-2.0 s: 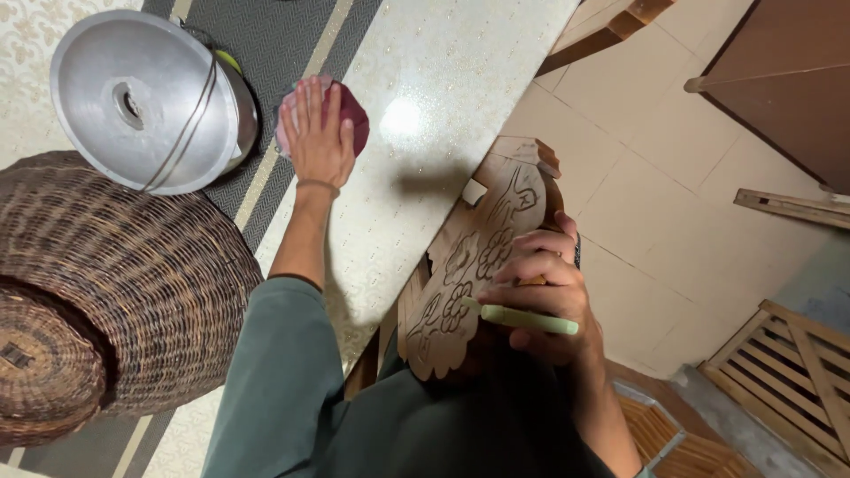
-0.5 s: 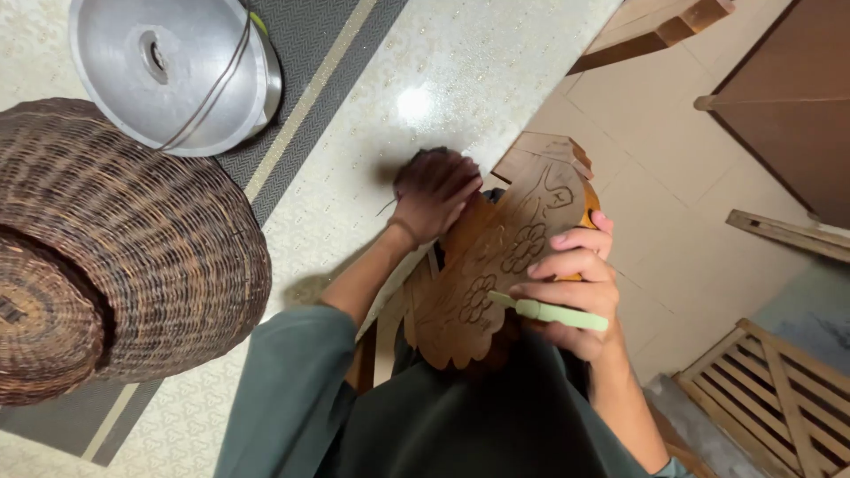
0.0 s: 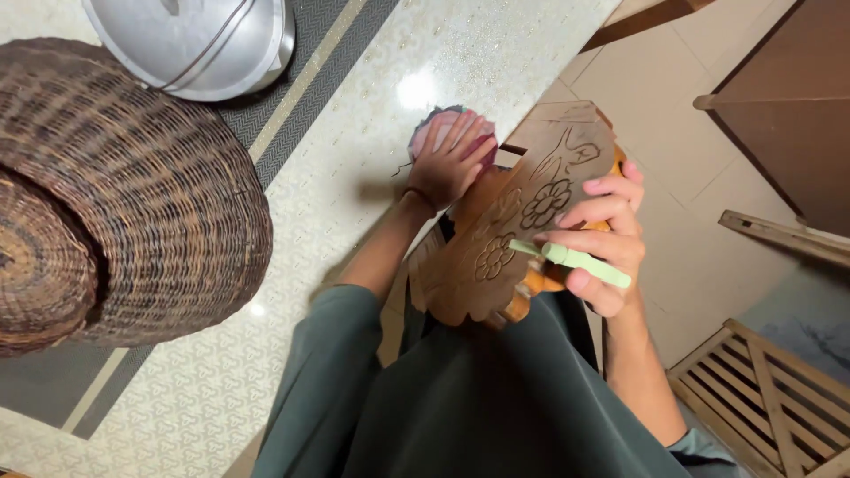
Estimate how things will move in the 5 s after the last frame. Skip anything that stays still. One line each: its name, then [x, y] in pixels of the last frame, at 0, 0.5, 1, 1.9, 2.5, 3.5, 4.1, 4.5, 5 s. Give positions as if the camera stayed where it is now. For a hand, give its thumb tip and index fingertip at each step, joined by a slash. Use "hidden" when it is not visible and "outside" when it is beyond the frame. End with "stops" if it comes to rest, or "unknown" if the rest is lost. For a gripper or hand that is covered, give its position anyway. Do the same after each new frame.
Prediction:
pink and maroon cleaning cloth: [452, 143] [401, 175] [408, 147] [429, 53] [440, 82] [450, 55] outside outside [447, 98]
left hand: [479, 169]/[490, 140] [433, 193]/[432, 156] [442, 161]/[433, 122] [467, 70]/[459, 22] [471, 95]/[463, 52] [484, 73]/[477, 25] outside [497, 3]/outside [478, 114]/[476, 72]
right hand: [572, 278]/[546, 238] [571, 275]/[547, 235] [572, 275]/[546, 235] [563, 278]/[542, 241] [563, 275]/[541, 238] [556, 279]/[545, 239] [557, 277]/[553, 235] [549, 278]/[549, 234] [561, 279]/[550, 237]

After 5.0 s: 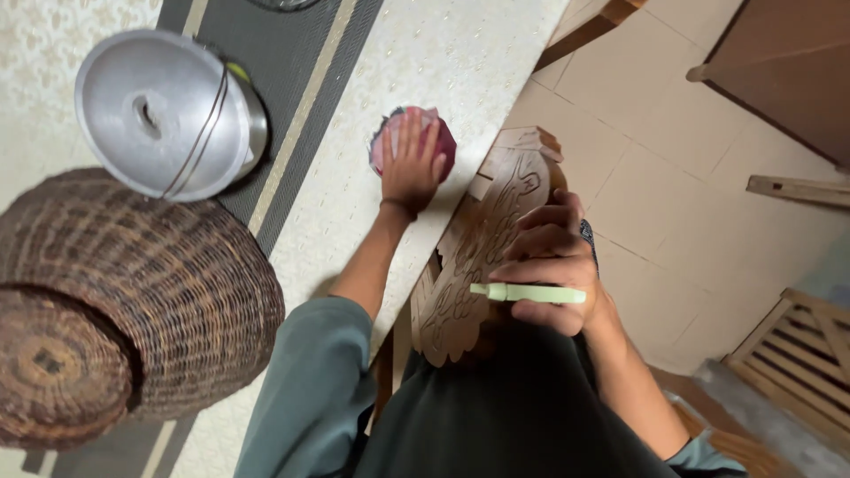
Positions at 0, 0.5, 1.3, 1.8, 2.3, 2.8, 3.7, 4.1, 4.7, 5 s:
pink and maroon cleaning cloth: [412, 146] [411, 207] [415, 160] [417, 205] [395, 149] [402, 168] [397, 180] [394, 174] [389, 171] [391, 161]
left hand: [443, 154]/[433, 117] [437, 215]/[433, 187] [444, 170]/[437, 134] [441, 223]/[451, 196] [419, 153]/[410, 115] [426, 172]/[420, 138] [428, 193]/[431, 157] [420, 181]/[423, 152] [416, 175]/[412, 147] [415, 168]/[414, 145]

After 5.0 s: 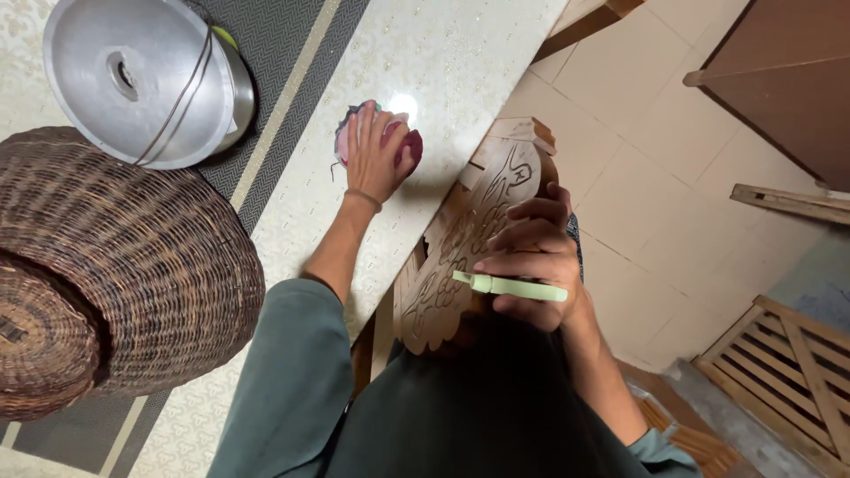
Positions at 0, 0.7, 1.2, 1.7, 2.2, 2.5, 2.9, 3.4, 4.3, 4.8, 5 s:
pink and maroon cleaning cloth: [379, 142] [377, 139] [356, 171] [374, 123] [412, 166] [405, 189] [408, 186] [427, 167] [446, 117] [451, 101] [440, 91]
orange spray bottle with green trigger: [518, 283] [516, 284] [517, 282] [516, 281] [516, 278] [518, 278] [519, 282] [524, 286] [606, 201] [595, 226] [587, 244]
left hand: [404, 151]/[403, 127] [403, 152]/[406, 123] [386, 172]/[358, 134] [410, 118]/[383, 78] [447, 183]/[439, 142] [435, 207]/[436, 173] [440, 205]/[442, 170] [455, 183]/[461, 149] [475, 143]/[488, 120] [484, 124]/[495, 90] [474, 102]/[478, 64]
right hand: [491, 306]/[480, 267] [492, 305]/[482, 265] [491, 308]/[481, 265] [492, 307]/[481, 263] [492, 300]/[481, 259] [495, 302]/[484, 262] [493, 307]/[486, 266] [499, 312]/[492, 270] [648, 196]/[611, 181] [614, 223]/[586, 204] [613, 236]/[581, 218]

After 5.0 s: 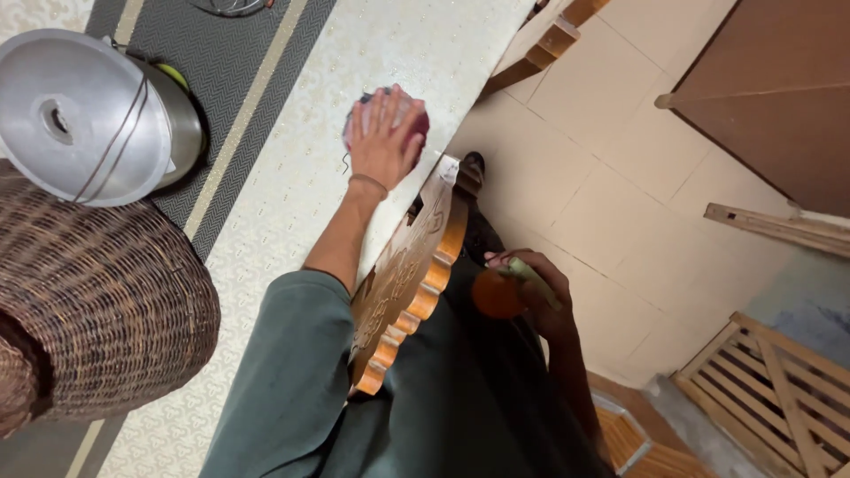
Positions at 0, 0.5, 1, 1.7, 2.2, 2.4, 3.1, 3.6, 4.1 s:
pink and maroon cleaning cloth: [386, 127] [324, 108] [343, 103] [376, 193] [404, 124] [392, 147] [344, 206] [358, 158] [369, 122]
orange spray bottle with green trigger: [507, 288] [509, 292] [494, 302] [489, 292] [489, 289] [486, 287] [494, 273] [492, 270] [495, 265]
left hand: [420, 138]/[423, 102] [358, 105]/[342, 69] [376, 99]/[361, 61] [400, 211]/[406, 179] [432, 143]/[436, 105] [418, 164]/[426, 126] [382, 212]/[350, 173] [398, 157]/[348, 121] [411, 125]/[361, 82]
right hand: [529, 283]/[505, 261] [528, 281]/[509, 262] [514, 286]/[498, 269] [492, 286]/[485, 269] [492, 280]/[485, 262] [497, 274]/[487, 256] [501, 258]/[490, 244] [499, 251]/[489, 236] [506, 245]/[489, 231]

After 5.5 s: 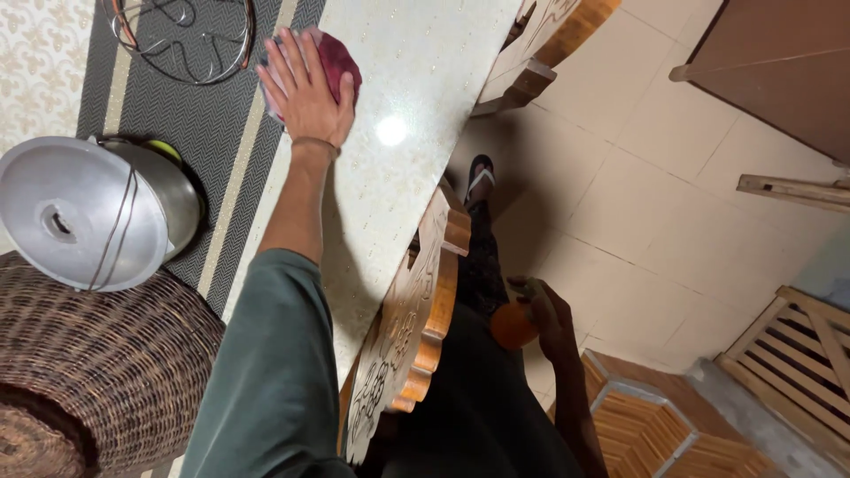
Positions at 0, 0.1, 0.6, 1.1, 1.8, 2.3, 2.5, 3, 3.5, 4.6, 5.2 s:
pink and maroon cleaning cloth: [311, 76] [315, 91] [338, 166] [336, 205] stops
orange spray bottle with green trigger: [518, 316] [516, 315] [510, 313] [487, 194] [436, 148] [450, 159] [451, 163] [491, 197] [496, 213] [523, 245] [507, 225]
left hand: [349, 70]/[300, 29] [352, 85]/[309, 46] [367, 171]/[348, 136] [364, 208]/[337, 177] stops
right hand: [539, 290]/[518, 273] [537, 290]/[517, 273] [526, 289]/[510, 269] [446, 162]/[445, 149] [377, 103]/[393, 119] [382, 123]/[407, 129] [389, 132]/[405, 131] [441, 174]/[440, 165] [458, 186]/[457, 177] [500, 204]/[505, 208] [462, 198]/[481, 196]

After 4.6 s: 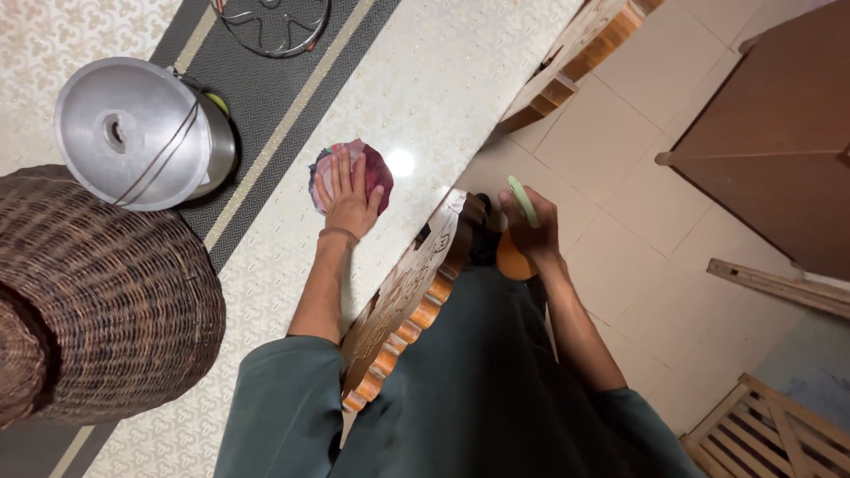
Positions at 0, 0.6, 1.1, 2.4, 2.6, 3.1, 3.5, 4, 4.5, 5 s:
pink and maroon cleaning cloth: [351, 181] [351, 180] [349, 180] [327, 88] [324, 76] [327, 60] [360, 109] [392, 174] [389, 218] [345, 280]
orange spray bottle with green trigger: [519, 236] [510, 208] [509, 211] [482, 267] [481, 264] [484, 261] [490, 264] stops
left hand: [381, 189]/[361, 155] [380, 188]/[360, 154] [382, 189]/[361, 154] [359, 85]/[327, 47] [356, 72]/[325, 35] [354, 59]/[340, 26] [387, 108]/[378, 77] [421, 187]/[422, 151] [411, 234]/[420, 208] [367, 299]/[377, 272]
right hand: [505, 194]/[508, 202] [476, 175]/[491, 181] [488, 182]/[488, 175] [489, 272]/[454, 242] [488, 269]/[453, 241] [490, 265]/[456, 235] [495, 268]/[461, 238] [496, 270]/[464, 233] stops

